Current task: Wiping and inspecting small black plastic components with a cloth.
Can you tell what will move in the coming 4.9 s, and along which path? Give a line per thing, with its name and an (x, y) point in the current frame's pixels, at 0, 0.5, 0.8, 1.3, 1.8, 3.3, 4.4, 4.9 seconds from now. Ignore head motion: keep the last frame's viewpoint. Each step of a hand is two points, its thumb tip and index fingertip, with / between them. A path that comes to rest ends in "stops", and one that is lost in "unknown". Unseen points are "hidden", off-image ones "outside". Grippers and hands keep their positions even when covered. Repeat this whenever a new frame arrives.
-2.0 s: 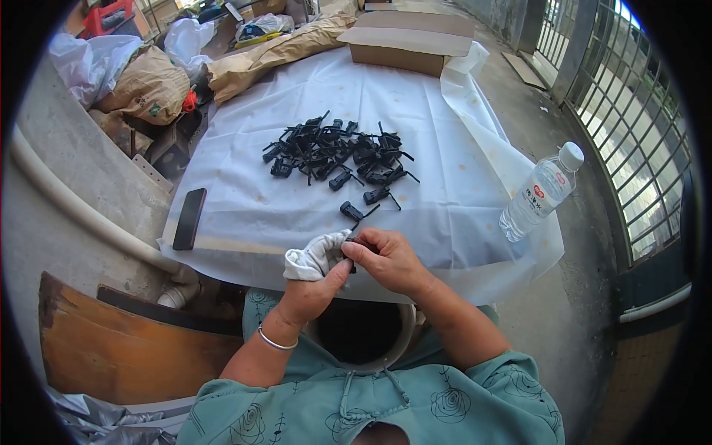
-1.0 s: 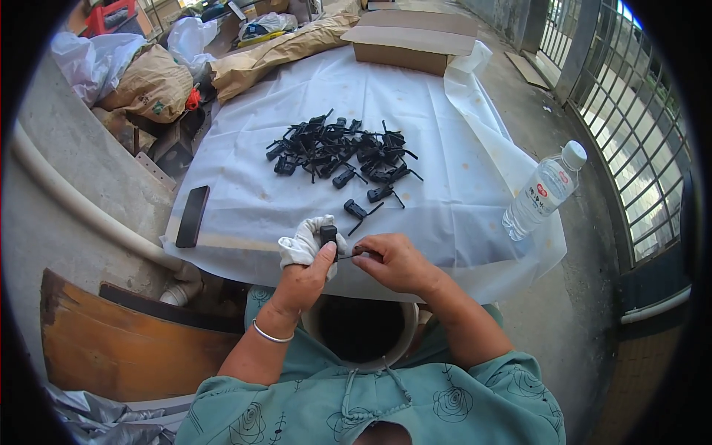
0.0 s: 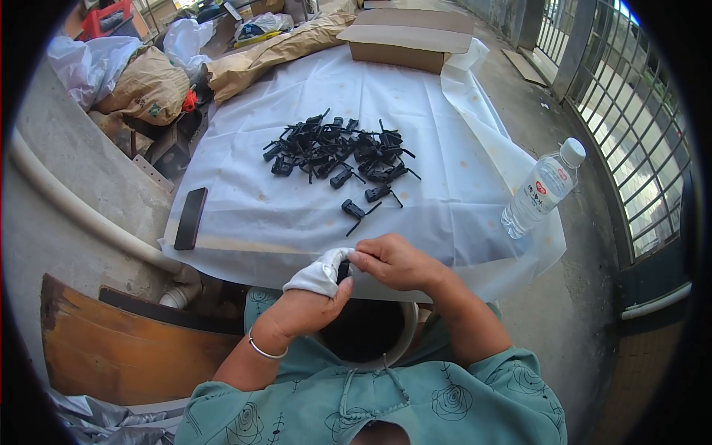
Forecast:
white cloth: (318, 274) (303, 244) (307, 242) (314, 253) (307, 250) (307, 251) (316, 252) (318, 247)
black plastic component: (353, 209) (330, 235) (340, 234) (346, 242) (332, 241) hidden hidden hidden
black plastic component: (377, 192) (377, 192) (377, 192) (377, 192) (377, 192) (342, 227) (337, 252) (337, 244)
black plastic component: (378, 175) (378, 175) (378, 175) (378, 175) (378, 175) (346, 216) (340, 223) (340, 223)
small metal blade: (359, 250) (359, 247) hidden hidden hidden (373, 234) hidden (366, 247)
left hand: (347, 272)/(347, 260) (323, 237)/(327, 228) (335, 238)/(334, 220) (349, 253)/(346, 232) (338, 248)/(334, 225) (342, 248)/(333, 232) (349, 251)/(346, 235) (340, 253)/(347, 234)
right hand: (354, 256)/(363, 264) (355, 247)/(353, 242) (339, 268)/(347, 255) (355, 245)/(362, 253) (351, 245)/(349, 254) (367, 240)/(372, 245) (349, 242)/(353, 252) (350, 254)/(356, 254)

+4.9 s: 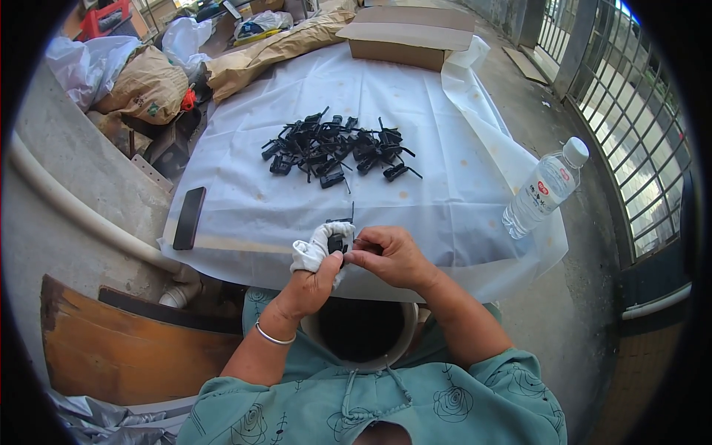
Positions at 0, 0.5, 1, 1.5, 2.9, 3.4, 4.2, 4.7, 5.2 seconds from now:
white cloth: (316, 247) (318, 255) (295, 255) (302, 242) (311, 261) (313, 250) (317, 252) (308, 275) (304, 177)
black plastic component: (338, 221) (338, 221) (339, 225) (336, 240) (335, 249) (334, 246) (336, 247) (339, 277) hidden
left hand: (338, 253)/(346, 233) (340, 256)/(346, 240) (327, 256)/(324, 241) (327, 235)/(329, 225) (339, 254)/(338, 235) (335, 251)/(340, 230) (339, 256)/(346, 238) (332, 276)/(338, 254) (329, 180)/(326, 156)
right hand: (349, 254)/(354, 254) (341, 250)/(348, 257) (350, 230)/(354, 216) (340, 246)/(348, 243) (339, 247)/(340, 259) (347, 251)/(352, 247) (345, 251)/(354, 258) (356, 266)/(365, 274) (414, 189)/(419, 186)

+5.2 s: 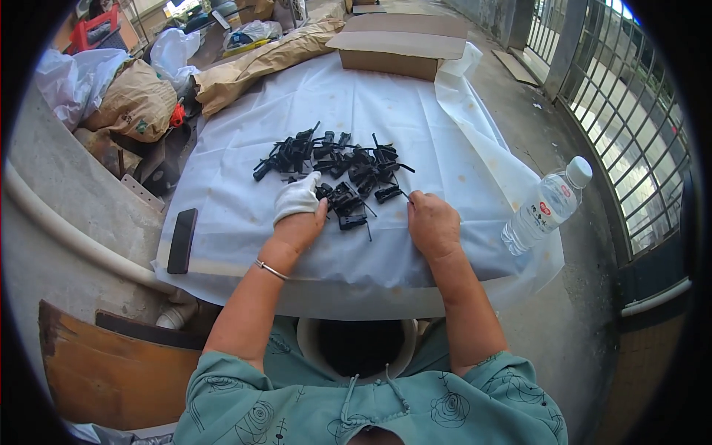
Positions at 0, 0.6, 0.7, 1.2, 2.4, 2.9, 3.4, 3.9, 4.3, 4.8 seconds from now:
white cloth: (297, 197) (289, 248) (301, 262) (313, 271) (304, 274) (320, 277) (319, 285) (311, 282) (305, 261) (311, 275)
black plastic component: (353, 221) (379, 240) (366, 249) (347, 266) (330, 262) (342, 271) (335, 273) hidden hidden hidden
black plastic component: hidden (363, 219) (363, 219) (363, 219) (363, 219) (363, 219) (363, 219) (364, 214) (337, 254) (345, 265)
bunch of black plastic components: (325, 194) (305, 211) stops
left hand: (323, 199)/(319, 175) (319, 244)/(321, 223) (334, 261)/(329, 237) (344, 271)/(345, 255) (340, 273)/(335, 251) (347, 281)/(355, 259) (340, 286)/(344, 266) (340, 284)/(345, 271) (327, 261)/(332, 245) (347, 277)/(345, 256)
right hand: (410, 206)/(415, 202) (387, 250)/(388, 237) (379, 256)/(381, 246) (357, 277)/(362, 276) (351, 269)/(352, 274) (354, 272)/(361, 271) (340, 278)/(347, 285) (376, 230)/(383, 228) (353, 276)/(362, 271) (353, 264)/(358, 272)

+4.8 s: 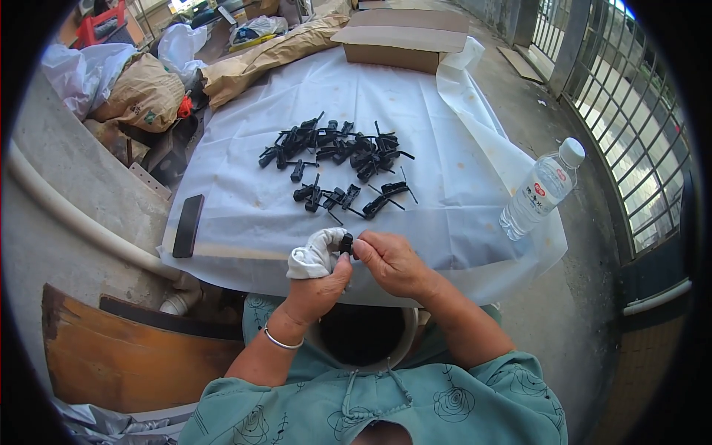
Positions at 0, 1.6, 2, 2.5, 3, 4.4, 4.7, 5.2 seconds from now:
white cloth: (313, 255) (323, 260) (310, 261) (339, 300) (307, 273) (296, 257) (312, 263) (317, 263)
black plastic component: (375, 206) (375, 206) (375, 206) (355, 231) (336, 254) (318, 250) (336, 259) (335, 258)
small metal blade: hidden hidden hidden (396, 270) hidden (359, 262) (361, 255) (366, 244)
left hand: (348, 257)/(347, 237) (346, 262)/(348, 244) (342, 265)/(341, 240) (374, 324)/(385, 310) (329, 255)/(330, 244) (326, 256)/(320, 232) (337, 268)/(346, 247) (340, 266)/(344, 247)
right hand: (354, 244)/(359, 253) (345, 254)/(352, 266) (407, 208)/(414, 211) (390, 284)/(398, 284) (348, 292)/(345, 283) (352, 263)/(354, 257) (345, 258)/(348, 252) (341, 257)/(350, 266)

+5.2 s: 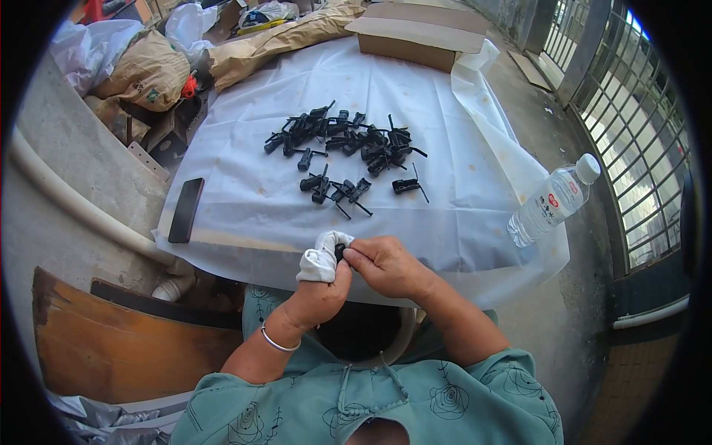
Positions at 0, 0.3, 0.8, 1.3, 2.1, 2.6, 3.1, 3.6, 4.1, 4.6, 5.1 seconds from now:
white cloth: (322, 257) (312, 267) (303, 237) (309, 242) (318, 260) (307, 243) (317, 250) (302, 264) (294, 247) (311, 249) (314, 257)
black plastic component: (340, 253) (338, 273) hidden hidden hidden hidden hidden hidden hidden hidden hidden
black plastic component: (359, 189) (359, 189) (346, 213) (342, 235) (344, 246) (326, 238) (339, 249) (319, 258) hidden hidden hidden
black plastic component: (344, 189) (344, 189) (344, 189) (344, 189) (344, 189) (344, 189) (344, 189) (344, 189) (337, 207) (350, 247) (342, 244)
left hand: (345, 262)/(350, 243) (349, 281)/(350, 251) (338, 236)/(326, 212) (344, 248)/(341, 228) (345, 255)/(344, 234) (333, 242)/(332, 221) (343, 255)/(350, 239) (324, 266)/(325, 248) (304, 237)/(316, 234) (344, 254)/(347, 233) (343, 252)/(341, 232)
right hand: (346, 253)/(355, 262) (362, 238)/(370, 243) (365, 250)/(367, 246) (355, 262)/(357, 256) (347, 245)/(348, 259) (358, 253)/(358, 240) (350, 250)/(360, 258) (326, 256)/(337, 264) (352, 230)/(356, 225) (347, 241)/(358, 238) (345, 245)/(345, 258)

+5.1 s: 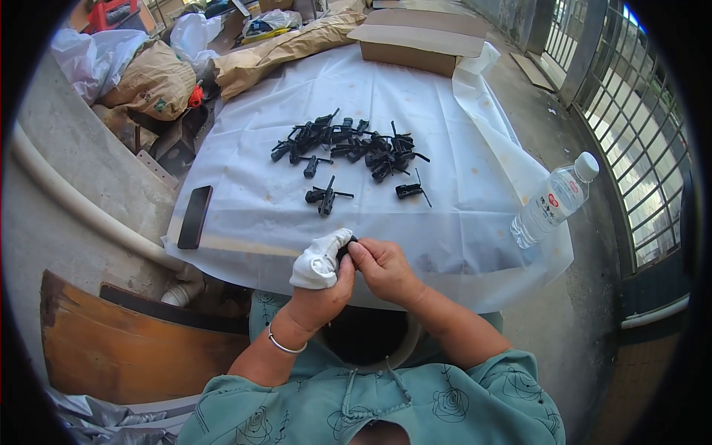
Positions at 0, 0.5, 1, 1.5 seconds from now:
white cloth: (319, 261) (309, 243) (322, 251) (317, 263)
black plastic component: (346, 248) (328, 239) (344, 249) hidden
left hand: (348, 257)/(345, 236) (334, 245)/(337, 225) (346, 257)/(353, 242) (348, 273)/(353, 253)
right hand: (349, 249)/(350, 262) (364, 254)/(366, 246) (355, 251)/(363, 260) (424, 200)/(433, 203)

